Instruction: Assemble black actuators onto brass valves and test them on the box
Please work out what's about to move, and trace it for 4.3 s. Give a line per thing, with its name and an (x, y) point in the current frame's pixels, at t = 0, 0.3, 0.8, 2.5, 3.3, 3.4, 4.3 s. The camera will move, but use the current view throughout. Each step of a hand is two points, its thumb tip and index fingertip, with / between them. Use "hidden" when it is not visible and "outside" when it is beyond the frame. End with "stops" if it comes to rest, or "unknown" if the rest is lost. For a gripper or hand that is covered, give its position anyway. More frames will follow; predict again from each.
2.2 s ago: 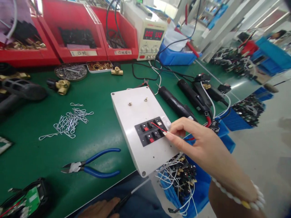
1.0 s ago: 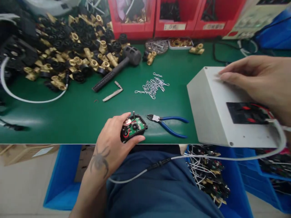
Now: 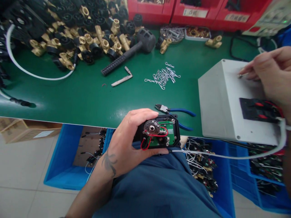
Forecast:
black actuator with exposed green circuit board: (158, 132) (159, 135) (162, 136) (162, 138) stops
small black plastic cam: (162, 140) (164, 143) (167, 146) (167, 148) (169, 146) (169, 146) (168, 149)
left hand: (168, 153)/(159, 115) (167, 153)/(163, 115) (169, 156)/(166, 114) (172, 161)/(158, 104) (171, 157)/(166, 106) (172, 156)/(163, 105) (172, 159)/(161, 103)
right hand: (253, 59)/(240, 69) (235, 70)/(238, 65) (240, 68)/(240, 66) (256, 54)/(243, 77) (256, 56)/(244, 76) (255, 56)/(242, 76) (253, 55)/(239, 71)

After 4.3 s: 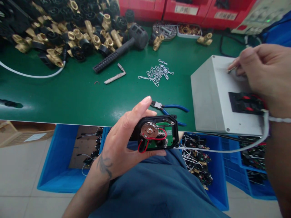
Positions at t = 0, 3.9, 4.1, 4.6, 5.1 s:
black actuator with exposed green circuit board: (157, 133) hidden hidden (153, 141) (157, 139)
small black plastic cam: (161, 142) hidden hidden (158, 149) (161, 147)
right hand: (240, 50)/(228, 66) outside/(253, 61) (252, 56)/(248, 63) (244, 67)/(242, 67) (232, 65)/(228, 70)

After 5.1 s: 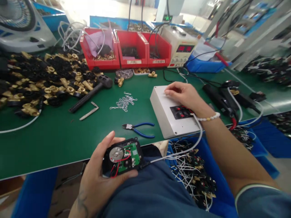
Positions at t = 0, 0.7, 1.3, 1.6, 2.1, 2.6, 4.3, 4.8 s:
black actuator with exposed green circuit board: (124, 157) (131, 156) (130, 156) (129, 157) (127, 160) (117, 154) (130, 139) (129, 137)
small black plastic cam: (127, 163) (130, 163) (128, 163) (127, 165) (120, 169) (119, 158) hidden hidden
left hand: (134, 166)/(111, 134) (137, 176)/(112, 132) (137, 176)/(110, 132) (136, 179)/(108, 133) (134, 187)/(109, 133) (131, 164)/(113, 135) (126, 139)/(126, 136) (125, 134)/(121, 130)
right hand: (164, 92)/(165, 95) (163, 94)/(164, 89) (165, 95)/(167, 93) (165, 95)/(166, 93) (164, 95)/(166, 93) (227, 79)/(227, 79) unknown

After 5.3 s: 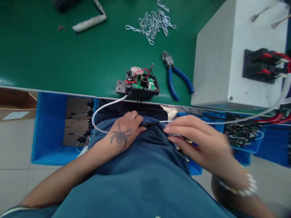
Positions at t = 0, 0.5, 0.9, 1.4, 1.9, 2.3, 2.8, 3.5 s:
white test cable with black connector: (241, 121) (228, 118) (225, 118) (225, 117) (224, 118) (227, 120) (217, 115) (217, 115)
left hand: (143, 127)/(140, 123) (147, 131)/(148, 126) (147, 132)/(149, 127) (146, 134)/(150, 127) (149, 136)/(151, 130) (148, 133)/(150, 129) (146, 138)/(149, 141) (138, 86)/(124, 58)

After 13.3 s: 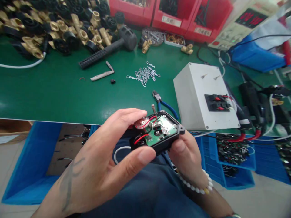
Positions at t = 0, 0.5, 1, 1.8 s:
black actuator with exposed green circuit board: (156, 132) (148, 138) (145, 137) (153, 129)
left hand: (148, 144)/(151, 117) (138, 131)/(141, 126) (136, 130)/(141, 129) (158, 153)/(146, 138)
right hand: (171, 139)/(155, 112) (158, 142)/(144, 123) (156, 139)/(143, 122) (141, 150)/(167, 122)

